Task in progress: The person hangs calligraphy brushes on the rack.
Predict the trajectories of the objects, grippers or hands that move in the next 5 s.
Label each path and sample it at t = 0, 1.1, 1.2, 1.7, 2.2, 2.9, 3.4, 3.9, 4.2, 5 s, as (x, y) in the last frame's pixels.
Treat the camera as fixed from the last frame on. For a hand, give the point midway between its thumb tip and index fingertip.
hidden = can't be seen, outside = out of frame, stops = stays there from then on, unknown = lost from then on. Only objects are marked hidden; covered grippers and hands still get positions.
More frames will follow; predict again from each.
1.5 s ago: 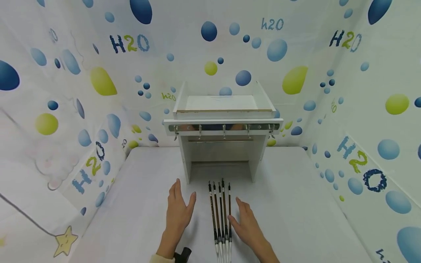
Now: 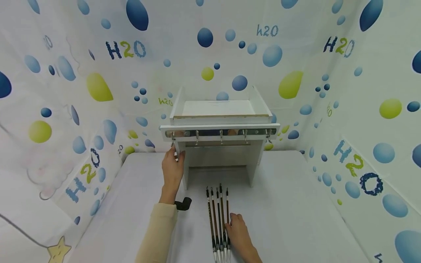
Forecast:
brown calligraphy brush: (228, 225) (228, 226) (228, 226) (230, 225) (233, 222) (236, 214) (243, 201) (254, 192) (258, 189) (262, 184)
right hand: (223, 219) (223, 221) (223, 221) (224, 221) (228, 217) (231, 208) (239, 200) (248, 193) (254, 190) (257, 184)

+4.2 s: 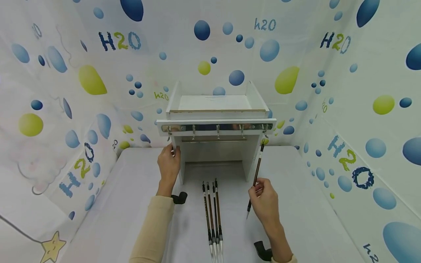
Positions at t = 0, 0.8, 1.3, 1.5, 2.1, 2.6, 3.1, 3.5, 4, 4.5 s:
brown calligraphy brush: (254, 183) (258, 179) (258, 179) (258, 178) (257, 176) (258, 172) (258, 167) (257, 165) stops
right hand: (250, 185) (253, 179) (253, 179) (254, 179) (253, 177) (254, 173) (253, 169) (252, 168) (253, 167) (244, 174)

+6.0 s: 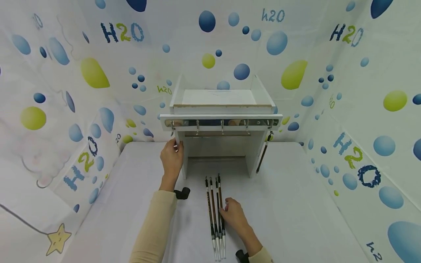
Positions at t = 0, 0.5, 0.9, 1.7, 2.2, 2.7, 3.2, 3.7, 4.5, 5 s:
brown calligraphy brush: (222, 213) (222, 214) (222, 213) (224, 210) (227, 204) (229, 197) (232, 193) (237, 188) (244, 181) (243, 179)
right hand: (218, 205) (216, 208) (217, 208) (220, 205) (221, 201) (224, 197) (227, 193) (231, 189) (238, 184) (238, 181)

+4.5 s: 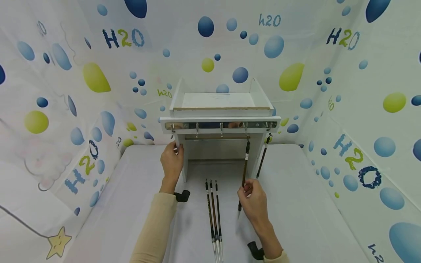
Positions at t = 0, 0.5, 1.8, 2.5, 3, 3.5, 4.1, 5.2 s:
brown calligraphy brush: (243, 183) (243, 180) (242, 178) (242, 173) (241, 170) (241, 167) stops
right hand: (238, 186) (238, 183) (237, 180) (236, 176) (236, 173) (236, 171) (237, 171) (256, 148)

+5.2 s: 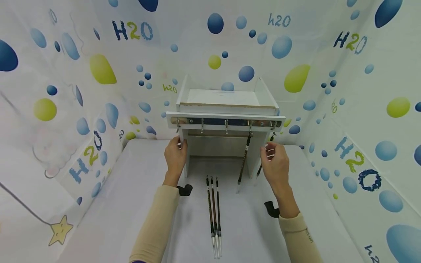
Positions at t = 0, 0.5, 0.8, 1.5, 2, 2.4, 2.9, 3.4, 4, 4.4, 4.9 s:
right hand: (260, 146) (276, 123) (277, 118) stops

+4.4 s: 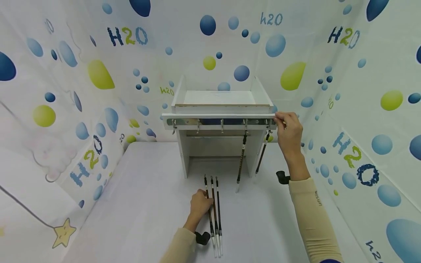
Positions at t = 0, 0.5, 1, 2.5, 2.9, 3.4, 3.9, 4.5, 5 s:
dark brown calligraphy brush: (210, 211) (210, 207) (213, 199) (218, 180) (218, 179) (221, 172) (221, 165) (221, 161) (220, 160)
left hand: (204, 196) (205, 189) (209, 181) (215, 165) (215, 163) (217, 163) (216, 159) (216, 155) (214, 155)

